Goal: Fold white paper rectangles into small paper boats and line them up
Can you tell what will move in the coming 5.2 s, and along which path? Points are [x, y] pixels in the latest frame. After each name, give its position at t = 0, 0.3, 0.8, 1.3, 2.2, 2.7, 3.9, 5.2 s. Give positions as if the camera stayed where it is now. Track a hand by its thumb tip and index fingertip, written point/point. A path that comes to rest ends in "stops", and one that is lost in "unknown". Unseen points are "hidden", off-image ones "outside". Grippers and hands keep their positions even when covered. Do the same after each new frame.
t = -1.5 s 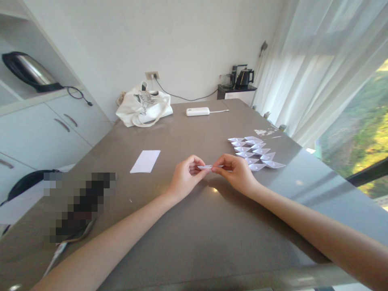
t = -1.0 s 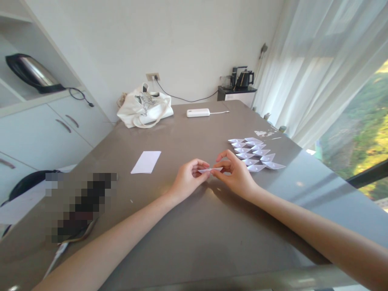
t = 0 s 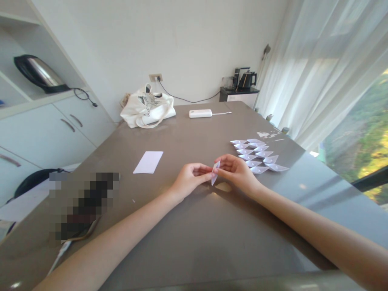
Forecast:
right hand: [215, 171]/[216, 164] [215, 172]/[218, 165] [216, 174]/[212, 171] [216, 175]/[212, 172] [216, 173]/[214, 172] [216, 174]/[217, 177] [218, 171]/[223, 175] [220, 169]/[218, 171]

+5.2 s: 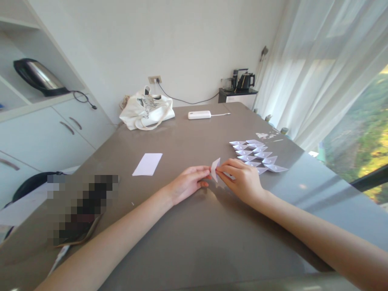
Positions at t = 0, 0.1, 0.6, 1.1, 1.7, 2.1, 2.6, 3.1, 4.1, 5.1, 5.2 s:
white paper boat: [215, 170] [215, 171] [212, 179] [210, 178] [211, 168] [212, 164] [213, 165] [223, 140] stops
left hand: [212, 173]/[215, 172] [213, 174]/[216, 173] [217, 176]/[212, 185] [218, 183]/[211, 183] [206, 170]/[212, 168] [207, 168]/[206, 164] [206, 167]/[204, 167] [205, 166]/[204, 170] [205, 166]/[204, 171] [155, 166]/[147, 159] [154, 164]/[146, 157]
right hand: [219, 170]/[217, 172] [218, 172]/[216, 174] [217, 167]/[212, 167] [219, 173]/[217, 174] [221, 162]/[220, 164] [222, 161]/[222, 163] [221, 163]/[221, 165] [232, 136]/[233, 135] [231, 138]/[231, 139] [213, 175]/[209, 175] [214, 175]/[209, 175]

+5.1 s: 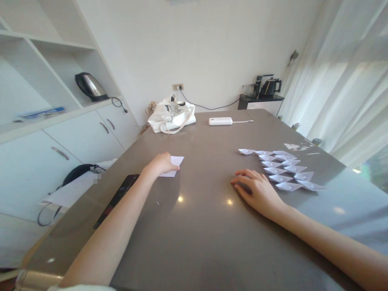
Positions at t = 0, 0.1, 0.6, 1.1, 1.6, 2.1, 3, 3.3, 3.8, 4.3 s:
white paper rectangle: [172, 166] [173, 166] [172, 166] [171, 166] [172, 165] [204, 157] [233, 195] stops
left hand: [179, 168]/[171, 161] [178, 167]/[171, 160] [176, 167]/[168, 158] [176, 167]/[168, 159] [176, 169]/[168, 157] [199, 159]/[197, 150] [221, 187]/[224, 188] [217, 188]/[227, 194] [226, 198]/[227, 195] [224, 195]/[225, 190]
right hand: [238, 185]/[233, 184] [238, 185]/[232, 184] [238, 185]/[233, 184] [239, 185]/[233, 184] [238, 185]/[233, 184] [239, 178]/[235, 176] [246, 187]/[240, 183] [248, 189]/[239, 194] [250, 193]/[240, 196] [245, 195]/[238, 193]

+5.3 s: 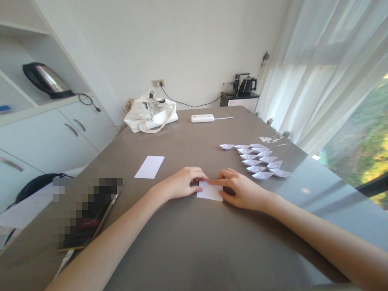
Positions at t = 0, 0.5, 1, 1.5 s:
left hand: [202, 189]/[209, 183] [202, 188]/[205, 187] [201, 187]/[215, 188] [198, 191]/[199, 186]
right hand: [222, 191]/[209, 184] [230, 188]/[218, 185] [230, 192]/[226, 194] [231, 192]/[226, 193]

